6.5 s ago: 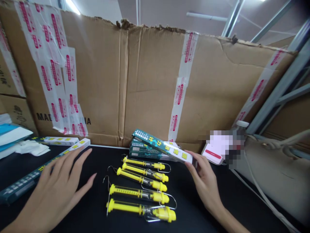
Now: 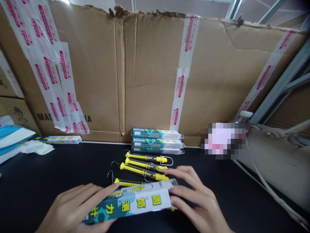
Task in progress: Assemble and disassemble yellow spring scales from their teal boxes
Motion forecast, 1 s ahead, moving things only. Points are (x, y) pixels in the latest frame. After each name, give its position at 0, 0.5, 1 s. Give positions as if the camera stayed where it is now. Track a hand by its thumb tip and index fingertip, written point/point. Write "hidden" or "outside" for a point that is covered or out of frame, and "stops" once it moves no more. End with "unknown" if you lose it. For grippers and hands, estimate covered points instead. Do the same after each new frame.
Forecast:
teal and white scale box: (129, 203) (129, 206) (126, 196)
left hand: (110, 209)/(117, 187) (110, 211)/(116, 190) (111, 203)/(116, 183)
right hand: (170, 194)/(167, 197) (168, 200)/(158, 205) (176, 178)/(166, 176)

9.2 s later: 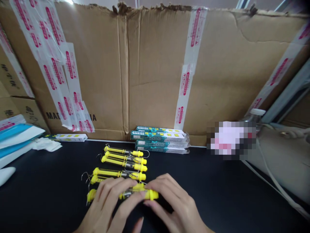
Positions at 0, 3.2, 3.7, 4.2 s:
yellow spring scale: (124, 194) (149, 207) (140, 195) (142, 191)
right hand: (148, 202)/(145, 191) (182, 201)/(178, 215) (166, 176)/(181, 202) (181, 168)/(171, 177)

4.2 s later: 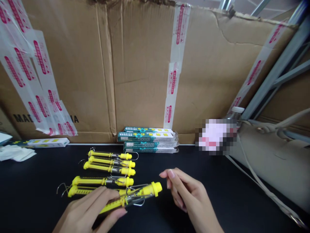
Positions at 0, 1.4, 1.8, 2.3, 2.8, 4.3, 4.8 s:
yellow spring scale: (127, 200) (125, 203) (127, 200) (123, 203) (123, 206) (128, 209) (127, 206)
left hand: (119, 210)/(117, 198) (121, 211)/(119, 200) (122, 208)/(118, 198) (124, 210)/(121, 201) (125, 218)/(124, 205) (123, 218)/(122, 206) unknown
right hand: (168, 171)/(159, 181) (170, 185)/(152, 183) (171, 172)/(173, 197) (157, 184)/(158, 180) (156, 191)/(160, 186) (157, 184)/(160, 203) (155, 185)/(160, 196)

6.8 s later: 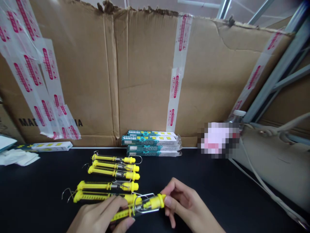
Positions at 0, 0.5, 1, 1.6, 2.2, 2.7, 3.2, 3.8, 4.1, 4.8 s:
right hand: (162, 195)/(164, 200) (162, 189)/(164, 206) (165, 201)/(162, 194) (164, 205)/(161, 200) (163, 208)/(165, 206) (161, 209)/(165, 206) (158, 210)/(154, 199) (163, 205)/(163, 196) (167, 190)/(170, 191) (164, 203)/(159, 186)

